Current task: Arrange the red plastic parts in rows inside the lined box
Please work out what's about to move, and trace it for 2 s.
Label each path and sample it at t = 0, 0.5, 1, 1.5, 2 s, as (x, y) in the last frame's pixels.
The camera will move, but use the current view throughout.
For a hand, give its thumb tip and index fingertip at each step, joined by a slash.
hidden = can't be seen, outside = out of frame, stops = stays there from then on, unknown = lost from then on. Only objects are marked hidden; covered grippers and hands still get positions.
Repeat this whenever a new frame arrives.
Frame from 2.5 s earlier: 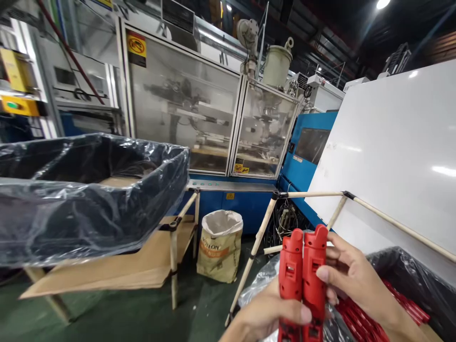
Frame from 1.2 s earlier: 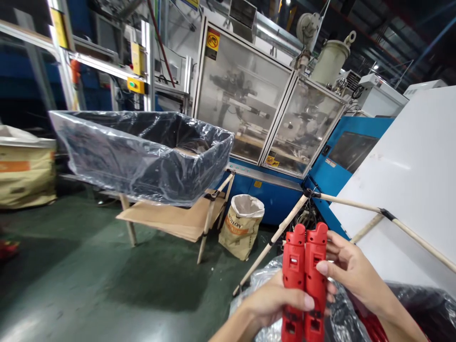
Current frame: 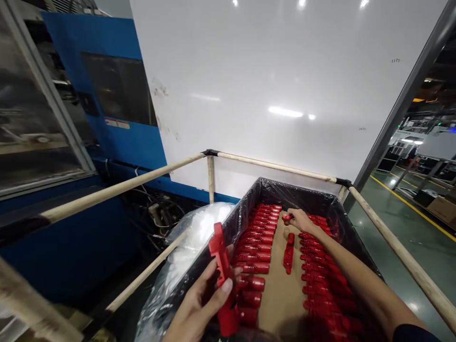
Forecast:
red plastic housing: (286, 218) (288, 245) stops
red plastic housing: (224, 278) (251, 251) (280, 233) (297, 252) (297, 239)
left hand: (235, 270)/(227, 250) (232, 254)/(248, 241) (241, 237)/(253, 215) (247, 248)/(256, 234) (246, 252)/(257, 240)
right hand: (285, 221)/(287, 220) (278, 219)/(277, 225) (283, 243)/(287, 245) (298, 254)/(302, 253) (277, 262)/(276, 245)

